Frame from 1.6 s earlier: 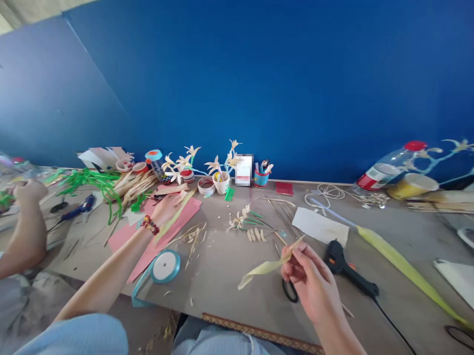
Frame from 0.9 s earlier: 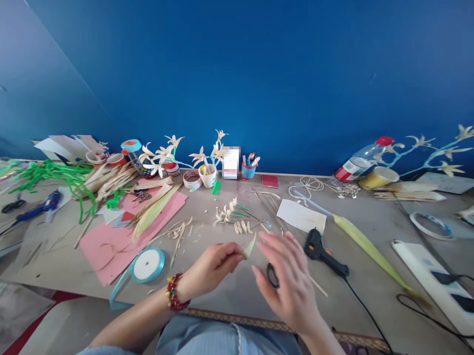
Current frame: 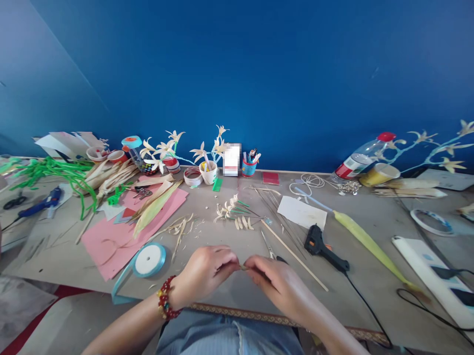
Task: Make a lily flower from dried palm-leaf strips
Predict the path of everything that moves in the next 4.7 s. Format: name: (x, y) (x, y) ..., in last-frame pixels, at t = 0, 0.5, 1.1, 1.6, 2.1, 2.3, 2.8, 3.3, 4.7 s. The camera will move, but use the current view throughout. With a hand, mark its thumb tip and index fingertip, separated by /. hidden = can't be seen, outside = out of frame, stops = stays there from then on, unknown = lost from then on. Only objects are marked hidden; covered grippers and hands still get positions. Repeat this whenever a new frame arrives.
narrow pale yellow palm-leaf strip: (242, 266) (240, 263) (234, 264) (234, 259) (239, 264) (238, 262) (239, 263) (242, 259) (234, 255)
left hand: (237, 264)/(237, 272) (231, 254)/(231, 255) (231, 249)/(224, 252) (222, 245)/(221, 245) (221, 262)/(222, 269) (220, 254)/(218, 266) (223, 259)/(223, 269) (226, 257)/(240, 253) (233, 251)/(233, 259)
right hand: (251, 270)/(250, 277) (248, 266)/(248, 281) (241, 270)/(242, 287) (253, 265)/(249, 273) (255, 264)/(254, 274) (255, 265)/(256, 276) (256, 262)/(257, 273) (255, 258)/(249, 262) (248, 260)/(242, 266)

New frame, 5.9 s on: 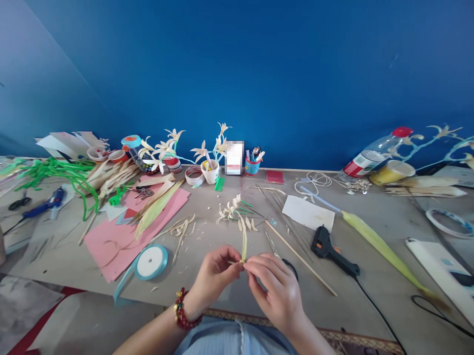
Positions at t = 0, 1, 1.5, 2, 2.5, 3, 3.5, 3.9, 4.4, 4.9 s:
narrow pale yellow palm-leaf strip: (244, 240) (237, 241) (251, 250) (245, 255) (257, 279) (270, 251) (282, 256) (284, 255) (292, 263) (294, 264)
left hand: (247, 265)/(240, 265) (243, 261)/(243, 268) (245, 260)/(242, 269) (245, 262)/(242, 271) (246, 259)/(242, 269) (244, 257)/(241, 267) (240, 258)/(242, 257) (236, 262)/(240, 264) (252, 268)/(254, 275) (244, 268)/(250, 272)
right hand: (254, 270)/(244, 269) (253, 267)/(250, 273) (255, 271)/(255, 279) (253, 274)/(255, 279) (274, 286)/(273, 286) (255, 267)/(251, 255) (261, 261)/(259, 265) (266, 260)/(266, 263) (263, 264)/(261, 269) (268, 264)/(266, 267)

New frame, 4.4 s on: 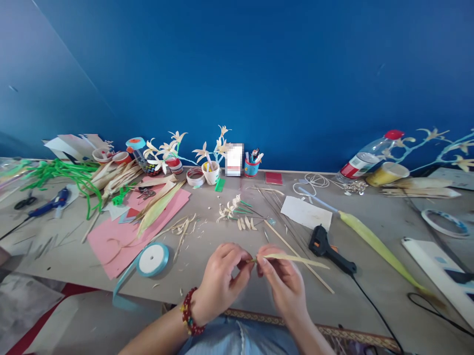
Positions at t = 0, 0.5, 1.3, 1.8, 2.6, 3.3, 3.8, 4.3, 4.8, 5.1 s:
narrow pale yellow palm-leaf strip: (289, 257) (291, 258) (282, 250) (268, 243) (291, 247) (296, 267) (302, 276) (280, 251) (269, 282) (272, 281)
left hand: (251, 262)/(253, 269) (244, 262)/(250, 266) (244, 263)/(248, 270) (244, 264)/(248, 272) (256, 265)/(262, 263) (257, 247)/(256, 258) (269, 251)/(270, 259) (257, 249)/(254, 259) (234, 290)/(231, 295) (236, 286)/(233, 290)
right hand: (261, 258)/(260, 263) (267, 258)/(265, 261) (250, 266)/(253, 270) (253, 269)/(251, 261) (266, 260)/(262, 265) (269, 261)/(266, 258) (287, 261)/(282, 258) (285, 251)/(272, 245) (256, 220)/(254, 212) (255, 219)/(254, 212)

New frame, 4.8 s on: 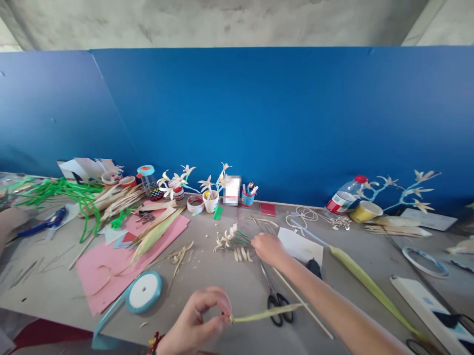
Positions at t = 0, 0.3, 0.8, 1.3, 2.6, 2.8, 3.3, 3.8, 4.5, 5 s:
narrow pale yellow palm-leaf strip: (265, 314) (268, 313) (263, 280) (252, 247) (242, 238) (240, 239) (240, 243) (240, 244) (241, 245) (240, 265)
thin green floral wire: hidden hidden (261, 229) (271, 233) (238, 273) (237, 274) (238, 280) (237, 277) (236, 277) (236, 282)
left hand: (231, 323)/(228, 330) (234, 318)/(230, 325) (232, 285)/(230, 293) (232, 263)/(230, 267) (237, 259)/(239, 262) (236, 260)/(238, 263) (235, 264)/(238, 267) (235, 266)/(239, 269) (236, 265)/(240, 271) (239, 269)/(241, 276)
right hand: (251, 251)/(250, 243) (250, 250)/(249, 243) (266, 243)/(266, 245) (278, 243)/(281, 244) (247, 287)/(242, 283) (245, 286)/(241, 283) (242, 288)/(240, 285) (241, 286)/(240, 285) (244, 287)/(240, 286) (250, 266)/(241, 264)

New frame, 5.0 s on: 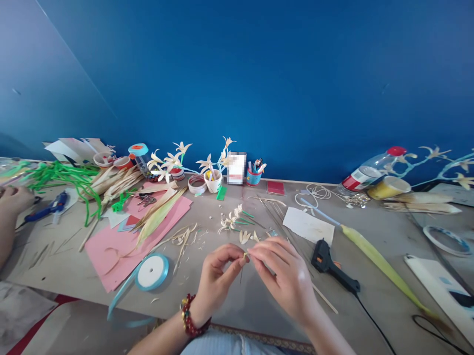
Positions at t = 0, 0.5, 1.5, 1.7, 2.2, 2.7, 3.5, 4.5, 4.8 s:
narrow pale yellow palm-leaf strip: (246, 255) (244, 255) (243, 292) (243, 297) (241, 299) (239, 300) (252, 261) stops
thin green floral wire: (241, 273) hidden hidden hidden hidden hidden (247, 264) (248, 266) hidden
left hand: (244, 259)/(247, 266) (239, 259)/(243, 264) (250, 268)/(248, 276) (254, 270)/(252, 277) (254, 272)/(250, 276) (252, 270)/(250, 274) (244, 265)/(248, 270) (245, 267)/(247, 275) (243, 267)/(252, 270)
right hand: (256, 256)/(247, 255) (253, 266)/(242, 263) (252, 269)/(256, 270) (253, 269)/(257, 271) (253, 270)/(257, 270) (254, 271)/(258, 271) (252, 259)/(256, 264) (253, 264)/(254, 270) (253, 262)/(255, 270)

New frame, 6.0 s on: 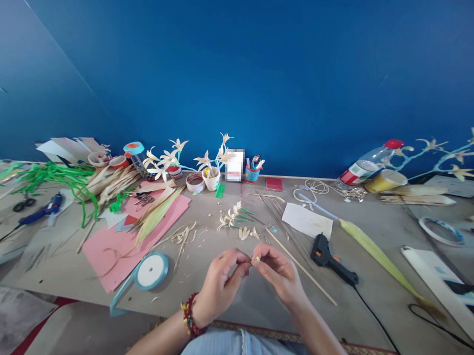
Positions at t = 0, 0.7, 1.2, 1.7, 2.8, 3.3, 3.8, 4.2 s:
narrow pale yellow palm-leaf strip: (255, 259) (256, 264) (258, 265) (258, 261) (243, 276) (246, 260) (247, 257) (245, 266)
left hand: (245, 265)/(249, 272) (246, 267)/(250, 275) (252, 266)/(252, 278) (249, 265)/(250, 272) (248, 262)/(246, 265) (240, 267)/(245, 261) (245, 263)/(243, 247) (241, 258)/(242, 257)

